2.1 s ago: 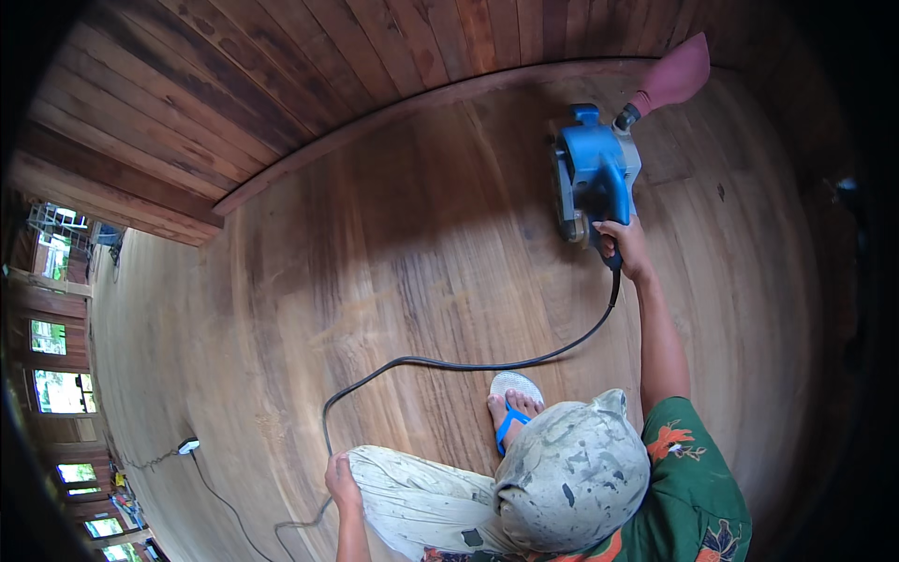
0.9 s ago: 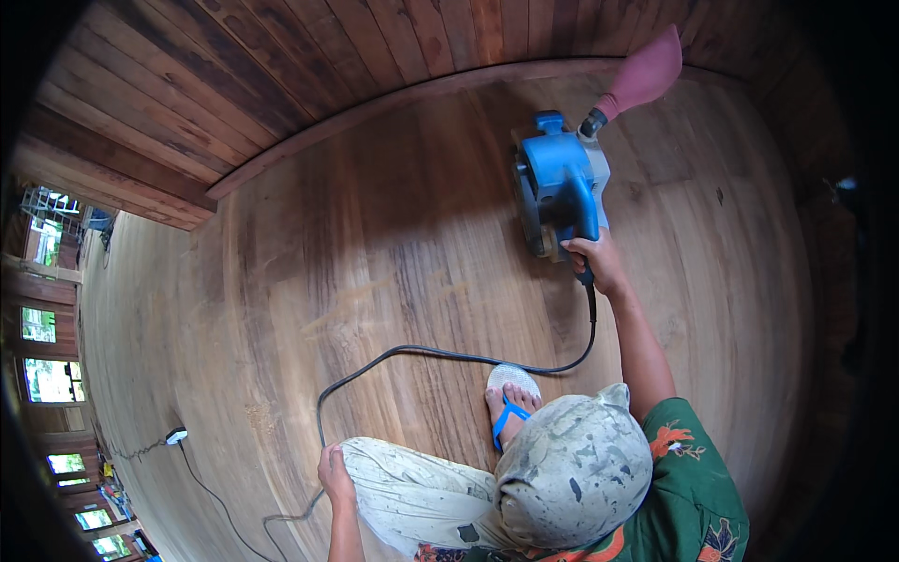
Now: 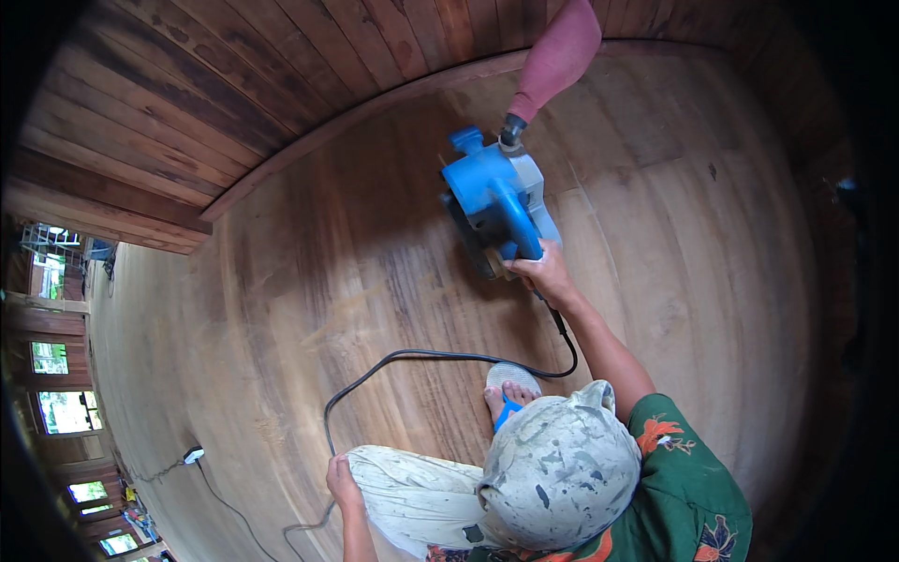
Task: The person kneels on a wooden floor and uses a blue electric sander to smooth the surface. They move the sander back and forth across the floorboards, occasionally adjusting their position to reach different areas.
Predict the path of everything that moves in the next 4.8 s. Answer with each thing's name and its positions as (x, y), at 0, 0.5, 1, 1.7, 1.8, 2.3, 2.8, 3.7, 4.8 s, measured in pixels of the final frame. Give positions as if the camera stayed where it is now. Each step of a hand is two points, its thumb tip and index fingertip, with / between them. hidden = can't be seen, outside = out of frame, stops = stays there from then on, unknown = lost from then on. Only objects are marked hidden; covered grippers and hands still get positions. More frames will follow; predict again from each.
blue belt sander with pink dust bag: (499, 202) (543, 186) (585, 183) (564, 187) (556, 186) (518, 193) (489, 224) (485, 159) (490, 151)
right hand: (506, 265)/(516, 265) (548, 246)/(560, 253) (582, 242)/(595, 247) (565, 247)/(578, 250) (558, 248)/(570, 250) (522, 256)/(532, 260) (490, 293)/(501, 294) (486, 204)/(498, 211) (492, 193)/(503, 201)

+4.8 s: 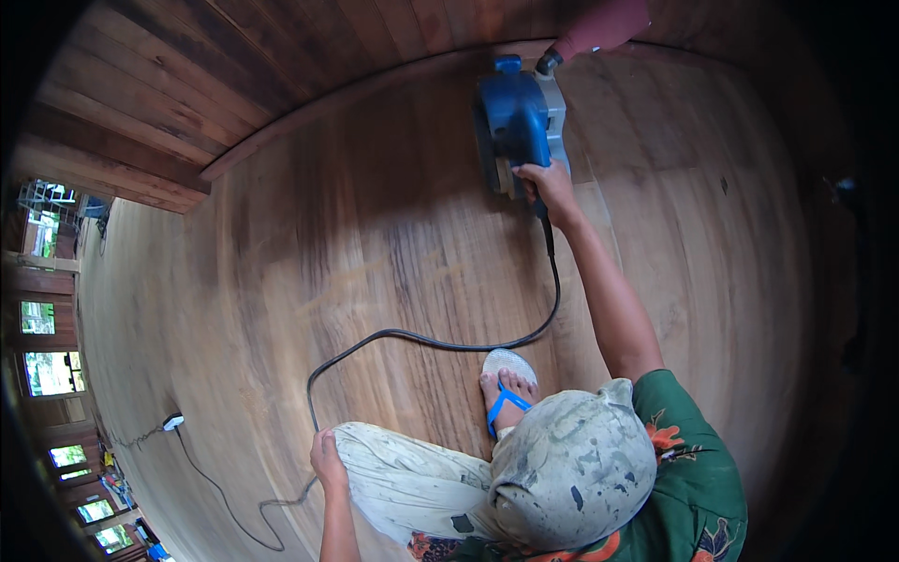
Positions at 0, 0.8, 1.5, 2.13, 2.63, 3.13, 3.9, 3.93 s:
blue belt sander with pink dust bag: (520, 125) (558, 202) (530, 105) (508, 109) (483, 110) (451, 113) (400, 155) (396, 157)
right hand: (517, 169)/(528, 178) (556, 271)/(566, 279) (526, 146)/(535, 155) (502, 154)/(513, 163) (473, 158)/(485, 167) (443, 161)/(458, 168) (398, 216)/(408, 205) (398, 219)/(407, 206)

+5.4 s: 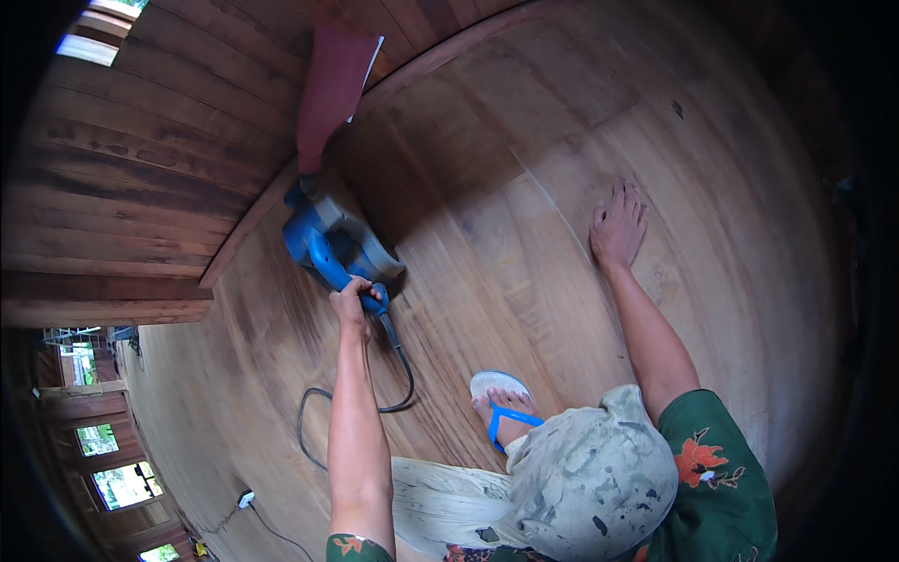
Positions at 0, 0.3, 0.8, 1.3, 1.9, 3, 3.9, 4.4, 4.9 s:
blue belt sander with pink dust bag: (334, 242) (337, 239) (335, 229) (330, 205) (331, 201) (338, 248) (354, 292) (371, 245) (368, 245)
left hand: (365, 280)/(364, 283) (366, 276)/(365, 279) (358, 264)/(358, 269) (351, 244)/(351, 247) (350, 237)/(351, 240) (362, 277)/(360, 287) (390, 335)/(386, 344) (414, 279)/(414, 288) (400, 284)/(399, 294)

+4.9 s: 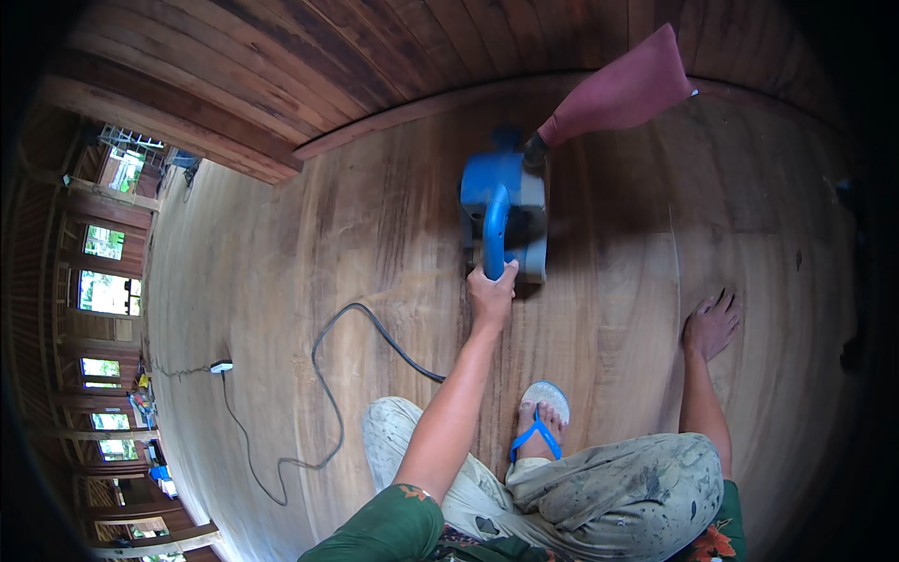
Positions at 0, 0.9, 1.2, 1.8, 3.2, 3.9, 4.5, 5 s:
blue belt sander with pink dust bag: (504, 211) (434, 234) (414, 239) (387, 248) (418, 217) (414, 182) (420, 162) (426, 154)
left hand: (513, 262)/(507, 270) (444, 280)/(439, 288) (424, 282)/(419, 291) (400, 291)/(393, 297) (430, 260)/(423, 266) (422, 220)/(415, 225) (425, 199)/(421, 203) (429, 190)/(426, 197)

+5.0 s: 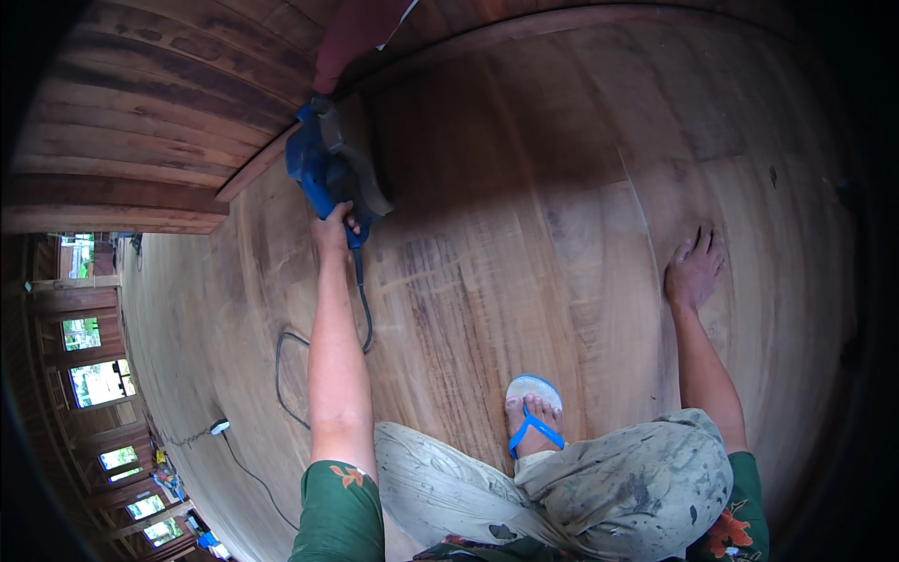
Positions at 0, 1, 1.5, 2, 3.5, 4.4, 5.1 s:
blue belt sander with pink dust bag: (334, 164) (334, 161) (340, 198) (364, 271) (277, 220) (289, 198) (323, 165)
left hand: (348, 201)/(347, 209) (348, 199)/(346, 208) (357, 241)/(353, 248) (396, 327)/(392, 336) (295, 251)/(291, 256) (308, 233)/(304, 238) (337, 203)/(338, 210)

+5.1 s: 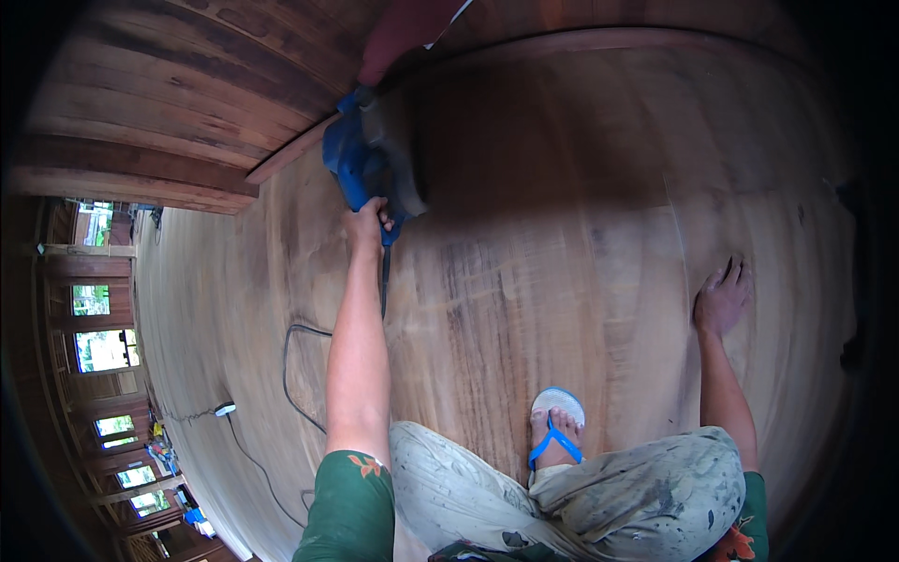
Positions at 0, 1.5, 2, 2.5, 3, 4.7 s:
blue belt sander with pink dust bag: (371, 159) (400, 237) (394, 186) (374, 172) (381, 166) (329, 274)
left hand: (381, 198)/(381, 205) (414, 289)/(409, 297) (405, 232)/(401, 240) (380, 211)/(378, 219) (386, 206)/(384, 213) (352, 307)/(345, 314)

